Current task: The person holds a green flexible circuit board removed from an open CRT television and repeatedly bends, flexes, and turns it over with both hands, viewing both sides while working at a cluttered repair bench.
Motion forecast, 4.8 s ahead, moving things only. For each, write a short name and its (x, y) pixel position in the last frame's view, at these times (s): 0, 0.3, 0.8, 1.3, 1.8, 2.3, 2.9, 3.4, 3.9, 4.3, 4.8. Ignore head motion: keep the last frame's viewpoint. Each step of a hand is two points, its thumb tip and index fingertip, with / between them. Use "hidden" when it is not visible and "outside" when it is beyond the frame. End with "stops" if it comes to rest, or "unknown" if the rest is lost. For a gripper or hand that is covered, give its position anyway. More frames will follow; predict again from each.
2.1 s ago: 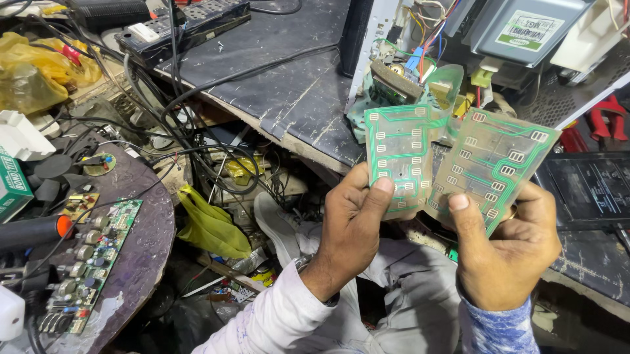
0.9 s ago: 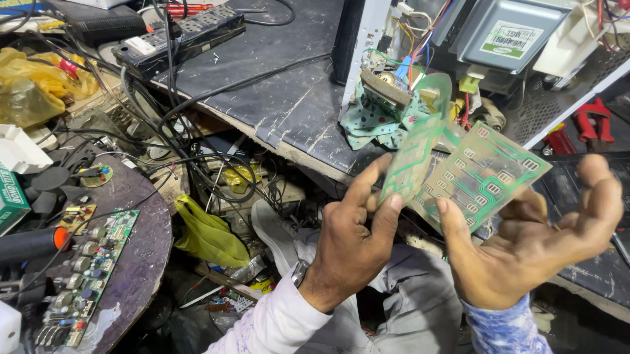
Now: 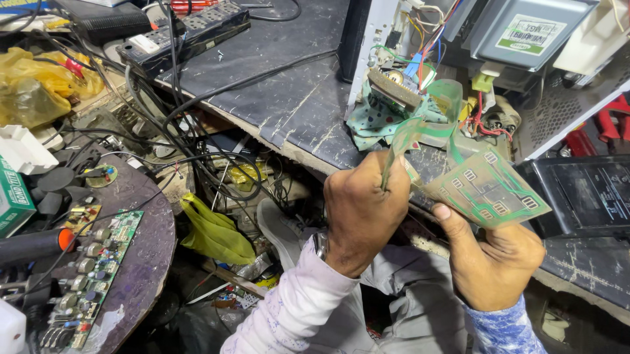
green flexible membrane circuit sheet: (461, 179) (437, 181) (400, 171) (400, 166) (409, 161) (396, 165) (382, 184) (385, 183) (390, 167) (386, 160) (386, 160)
left hand: (390, 162)/(388, 171) (375, 158)/(373, 165) (397, 176)/(393, 168) (400, 177)/(394, 161) (417, 173)/(401, 161) (377, 173)/(384, 166) (361, 191)/(372, 193) (358, 208)/(369, 170) (355, 196)/(373, 195) (351, 189)/(369, 187) (352, 191)/(369, 185)
right hand: (435, 206)/(448, 190) (423, 205)/(436, 196) (446, 192)/(433, 175) (410, 210)/(417, 190) (425, 196)/(451, 183) (440, 197)/(452, 175) (415, 204)/(417, 185) (410, 209)/(419, 190) (402, 207)/(423, 178) (395, 201)/(414, 173) (398, 200)/(415, 170)

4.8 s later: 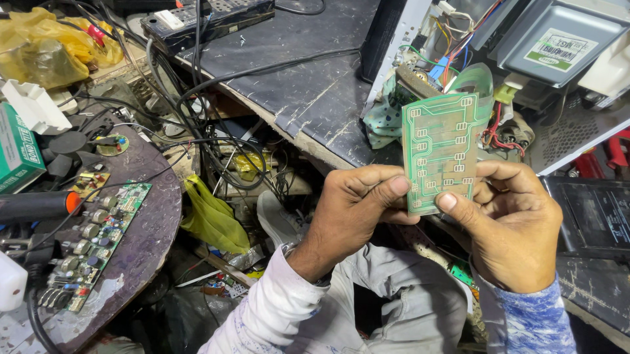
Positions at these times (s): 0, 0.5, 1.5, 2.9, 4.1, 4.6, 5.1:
green flexible membrane circuit sheet: (440, 153) (442, 151) (447, 157) (458, 155) (446, 157) stops
left hand: (400, 182)/(416, 179) (402, 180)/(418, 179) (406, 179)/(425, 189) (427, 179)/(442, 194) (440, 209)/(444, 194) (434, 199)/(433, 186) (424, 185)/(439, 173)
right hand: (448, 198)/(470, 168) (450, 196)/(473, 163) (457, 201)/(483, 167) (466, 198)/(492, 164) (461, 201)/(487, 169) (464, 200)/(491, 167) (464, 190)/(482, 165)

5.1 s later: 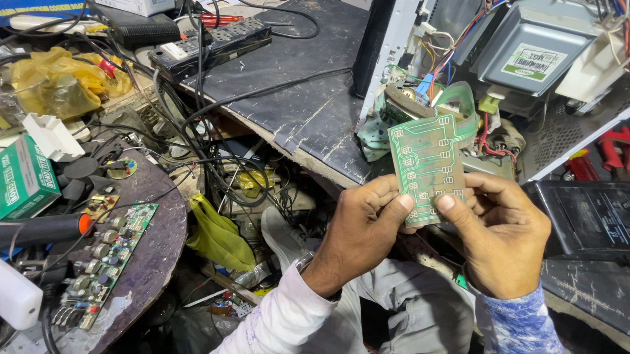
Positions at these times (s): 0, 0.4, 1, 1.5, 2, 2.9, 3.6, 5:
green flexible membrane circuit sheet: (427, 170) (426, 172) (429, 175) (422, 178) (424, 182) (422, 181) (420, 188) (428, 185)
left hand: (406, 196)/(421, 185) (414, 192)/(420, 198) (417, 191)/(420, 182) (412, 195)/(413, 193) (416, 199)/(414, 215) (413, 189)/(429, 180) (404, 183)/(401, 196) (410, 170)/(414, 168)
right hand: (445, 200)/(461, 176) (447, 194)/(452, 183) (447, 198)/(452, 186) (439, 194)/(441, 177) (434, 195)/(440, 180) (433, 192)/(434, 178) (432, 196)/(436, 177) (442, 199)/(445, 182)

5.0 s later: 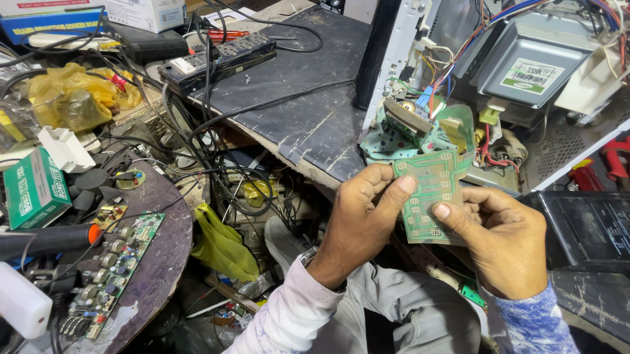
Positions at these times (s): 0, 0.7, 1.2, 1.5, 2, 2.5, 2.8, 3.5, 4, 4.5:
green flexible membrane circuit sheet: (429, 196) (430, 204) (417, 197) (416, 192) (418, 195) (418, 194) (419, 192) (419, 193) (413, 195) (418, 198)
left hand: (410, 181)/(415, 179) (411, 201)/(403, 168) (418, 213)/(429, 208) (418, 208)/(429, 202) (420, 210)/(428, 204) (421, 208)/(433, 205) (424, 208)/(437, 205) (422, 215)/(432, 211) (432, 221)/(442, 222) (435, 223)/(446, 227)
right hand: (444, 210)/(446, 193) (456, 205)/(452, 195) (455, 219)/(458, 199) (454, 221)/(457, 199) (453, 225)/(459, 200) (459, 218)/(471, 204) (462, 218)/(481, 205) (457, 223)/(471, 213) (453, 224)/(468, 215) (456, 224)/(476, 219)

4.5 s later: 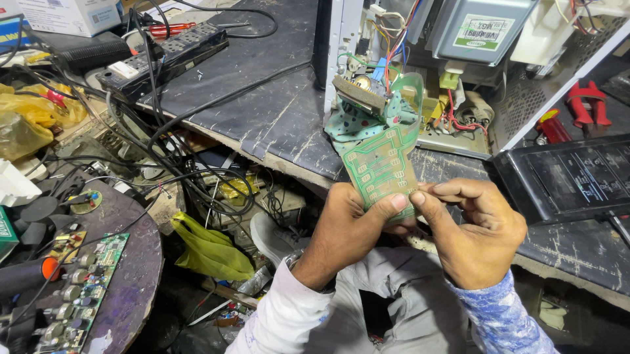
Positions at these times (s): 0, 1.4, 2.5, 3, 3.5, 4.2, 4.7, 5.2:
green flexible membrane circuit sheet: (381, 175) (374, 166) (418, 159) (392, 168) (422, 147) (426, 166) (426, 164) (403, 168)
left hand: (400, 198)/(412, 200) (384, 192)/(392, 185) (435, 204)/(433, 195) (414, 199)/(415, 184) (433, 179)/(440, 165) (427, 197)/(435, 187) (421, 200)/(405, 188) (376, 136)/(373, 140)
right hand: (421, 195)/(439, 187) (416, 202)/(408, 184) (449, 184)/(438, 186) (418, 192)/(406, 192) (438, 187)/(429, 190) (450, 155)/(442, 158) (448, 155)/(433, 150) (424, 161)/(419, 162)

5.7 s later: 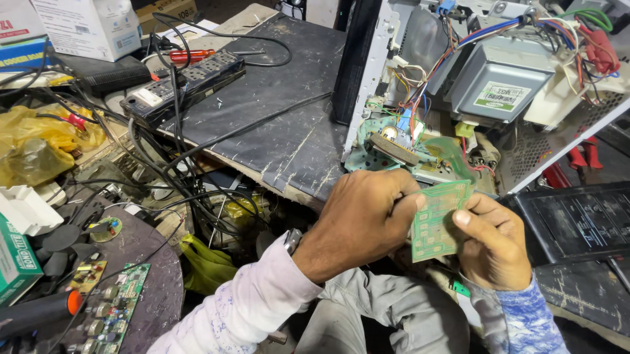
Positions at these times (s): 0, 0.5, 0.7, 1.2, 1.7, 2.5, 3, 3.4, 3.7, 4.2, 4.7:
green flexible membrane circuit sheet: (437, 220) (420, 227) (417, 226) (415, 223) (418, 223) (449, 225) (427, 232) (419, 240) (415, 243) (409, 236) (410, 234)
left hand: (421, 199)/(409, 202) (392, 202)/(389, 205) (385, 200)/(383, 204) (389, 202)/(385, 208) (388, 202)/(384, 206) (356, 249)/(346, 226) (363, 292)/(362, 287) (227, 228)/(220, 231) (172, 219)/(151, 201) (181, 225)/(162, 215) (144, 242)/(127, 236)
right hand: (462, 213)/(452, 209) (451, 229)/(442, 217) (446, 225)/(438, 214) (447, 227)/(440, 198) (449, 229)/(439, 222) (459, 230)/(459, 214) (436, 237)/(427, 231) (423, 249)/(419, 242) (415, 251)/(414, 245) (426, 238)/(426, 232) (426, 235)/(426, 233)

